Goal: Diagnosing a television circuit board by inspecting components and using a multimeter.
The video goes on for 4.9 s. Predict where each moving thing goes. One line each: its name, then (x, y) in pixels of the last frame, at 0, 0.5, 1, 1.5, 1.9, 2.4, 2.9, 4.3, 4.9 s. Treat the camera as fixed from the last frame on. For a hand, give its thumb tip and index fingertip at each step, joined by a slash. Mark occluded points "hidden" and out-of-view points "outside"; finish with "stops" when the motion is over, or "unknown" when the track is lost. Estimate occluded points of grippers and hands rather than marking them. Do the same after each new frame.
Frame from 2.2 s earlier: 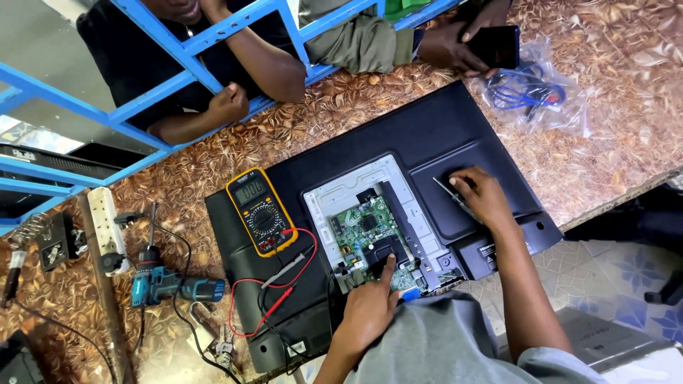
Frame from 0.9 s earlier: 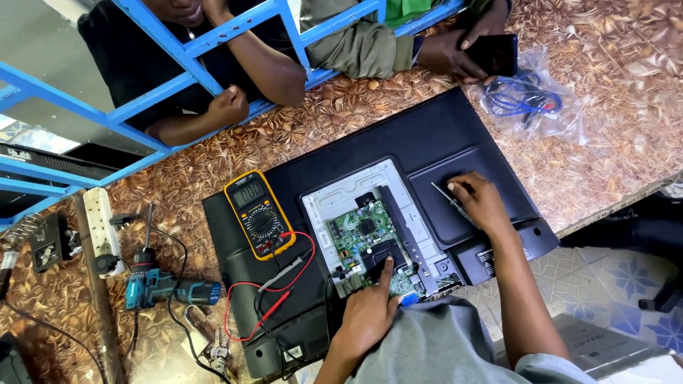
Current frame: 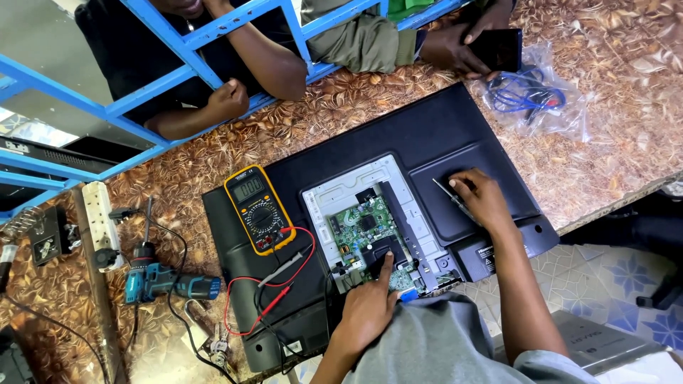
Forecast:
left hand: (398, 292)/(389, 252) (397, 289)/(387, 251) (394, 289)/(387, 250) (392, 288)/(386, 252) (391, 291)/(384, 254) (391, 293)/(384, 257) (392, 293)/(383, 256) (388, 289)/(374, 251) (394, 277)/(367, 253)

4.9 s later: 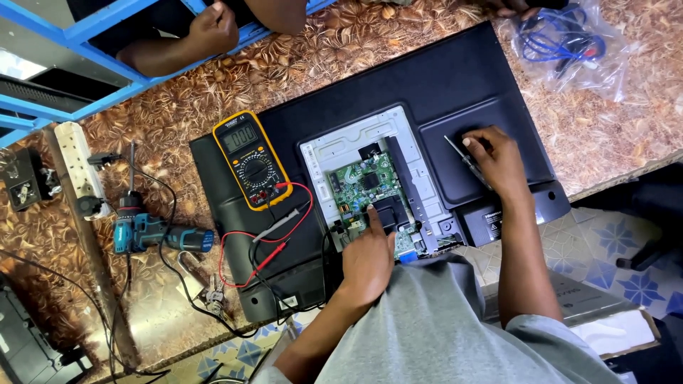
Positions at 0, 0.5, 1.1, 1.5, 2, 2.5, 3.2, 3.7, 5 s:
left hand: (396, 238)/(370, 211) (398, 232)/(373, 206) (406, 237)/(372, 205) (406, 231)/(373, 204) (404, 230)/(372, 204) (404, 230)/(373, 204) (404, 229)/(372, 204) (398, 231)/(374, 208) (406, 255)/(399, 227)

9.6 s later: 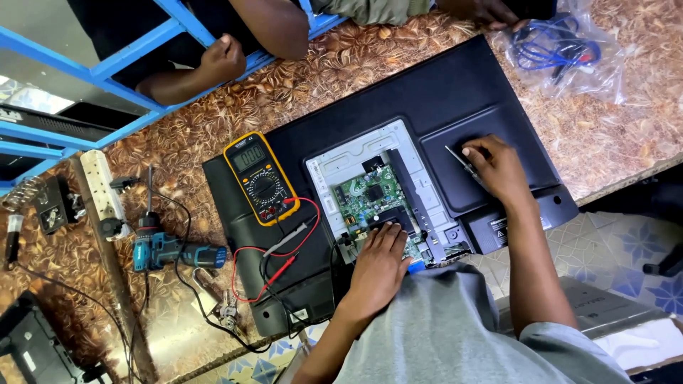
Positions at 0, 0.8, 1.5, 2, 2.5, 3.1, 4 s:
left hand: (414, 259)/(406, 234) (414, 258)/(408, 232) (415, 259)/(409, 234) (400, 241)/(402, 227) (415, 243)/(396, 251) (401, 242)/(403, 240) (393, 234)/(378, 252)

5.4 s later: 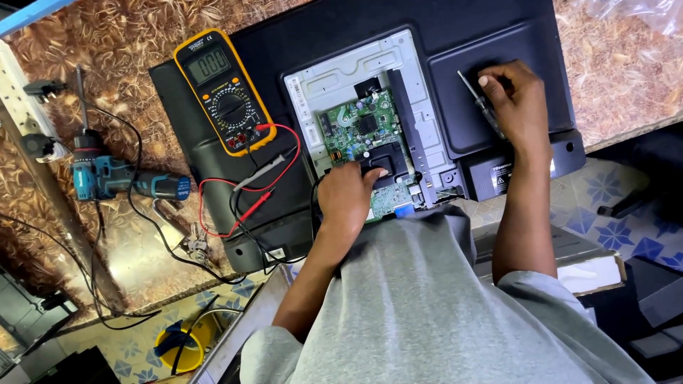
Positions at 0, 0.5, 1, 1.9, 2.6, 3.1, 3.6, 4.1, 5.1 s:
left hand: (385, 169)/(357, 188) (384, 169)/(359, 189) (380, 167)/(358, 188) (375, 162)/(359, 187) (370, 159)/(359, 169) (361, 157)/(364, 153) stops

